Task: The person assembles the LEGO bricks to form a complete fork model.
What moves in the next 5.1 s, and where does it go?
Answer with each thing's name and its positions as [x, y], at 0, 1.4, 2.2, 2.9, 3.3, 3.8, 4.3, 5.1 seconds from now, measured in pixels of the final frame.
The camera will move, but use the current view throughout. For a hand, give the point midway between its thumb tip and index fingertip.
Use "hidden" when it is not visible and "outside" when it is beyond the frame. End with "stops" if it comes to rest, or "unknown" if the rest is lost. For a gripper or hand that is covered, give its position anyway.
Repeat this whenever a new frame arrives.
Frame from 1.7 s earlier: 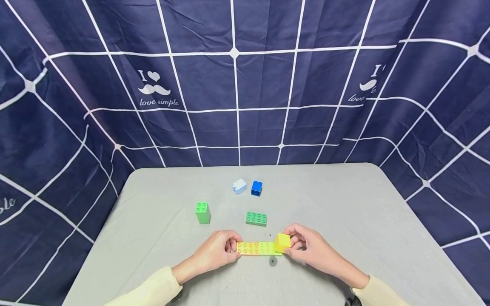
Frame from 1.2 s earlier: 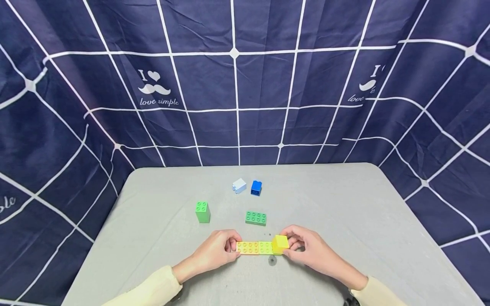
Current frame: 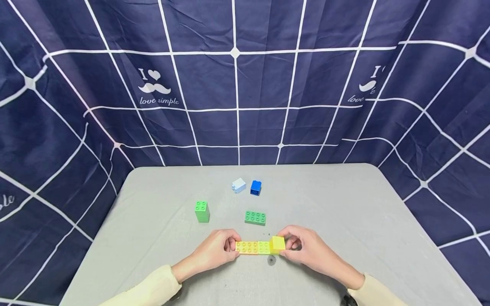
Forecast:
right hand: [286, 250] [285, 250] [286, 250] [284, 249] [283, 241] [286, 224] [283, 211] [277, 198]

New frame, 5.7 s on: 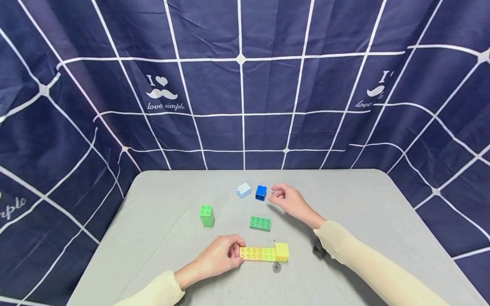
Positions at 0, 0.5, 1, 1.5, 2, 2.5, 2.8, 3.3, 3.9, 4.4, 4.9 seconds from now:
dark blue square brick: [261, 193] [261, 192] [261, 193] [260, 193] [260, 197] [260, 198] [261, 199] [261, 201] [262, 206] [264, 213] [264, 221]
right hand: [278, 194] [272, 190] [268, 193] [269, 194] [269, 196] [269, 197] [270, 198] [270, 200] [271, 205] [273, 213] [275, 221]

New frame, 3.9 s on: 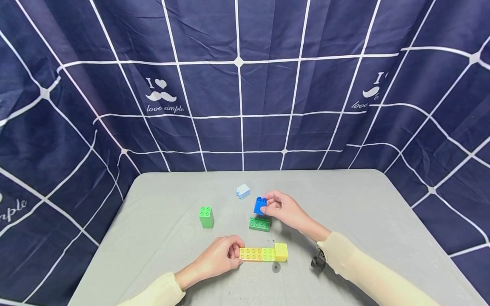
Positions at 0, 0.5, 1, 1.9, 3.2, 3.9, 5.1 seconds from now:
dark blue square brick: [261, 206] [263, 213] [263, 221] [264, 238] [262, 251] stops
left hand: [249, 259] [249, 260] [249, 259] [249, 259] [249, 259] [250, 258] [247, 213]
right hand: [270, 206] [272, 213] [274, 221] [273, 238] [273, 257] stops

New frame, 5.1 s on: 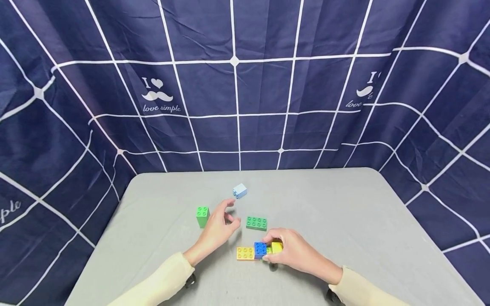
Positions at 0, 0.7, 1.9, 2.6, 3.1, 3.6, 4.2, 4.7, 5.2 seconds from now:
light blue square brick: [240, 190] [240, 190] [241, 190] [241, 192] [241, 194] [242, 198] [240, 204] [240, 209] [240, 218]
left hand: [244, 212] [244, 198] [245, 194] [247, 194] [247, 196] [248, 201] [246, 206] [245, 211] [245, 222]

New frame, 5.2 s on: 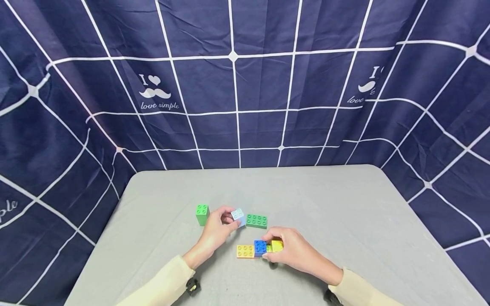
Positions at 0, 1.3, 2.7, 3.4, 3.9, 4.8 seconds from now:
yellow square brick: [277, 246] [277, 246] [277, 246] [278, 248] [278, 248] [279, 236]
long yellow and lime plate: [252, 252] [251, 252] [252, 252] [252, 252] [252, 251] [252, 240]
dark blue square brick: [260, 248] [261, 248] [260, 249] [260, 249] [261, 248] [260, 236]
light blue square brick: [239, 217] [238, 241] [243, 248] [242, 248] [242, 249] [242, 236]
left hand: [244, 220] [246, 244] [249, 255] [249, 254] [248, 256] [249, 244]
right hand: [270, 253] [270, 253] [270, 253] [275, 255] [281, 256] [282, 245]

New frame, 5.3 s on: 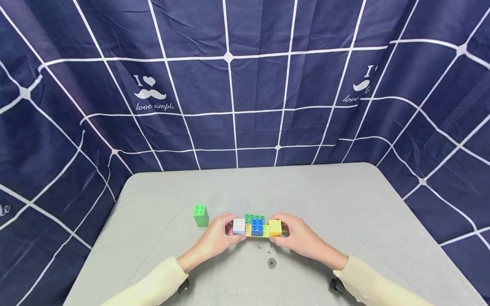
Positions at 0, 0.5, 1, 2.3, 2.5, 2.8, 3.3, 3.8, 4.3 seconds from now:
yellow square brick: [275, 227] [274, 221] [272, 215] stops
long yellow and lime plate: [249, 230] [249, 225] [247, 217] stops
dark blue square brick: [257, 227] [257, 220] [255, 214] stops
light blue square brick: [239, 226] [240, 219] [239, 212] stops
left hand: [250, 234] [250, 226] [248, 220] [253, 221] stops
right hand: [277, 234] [276, 229] [274, 223] stops

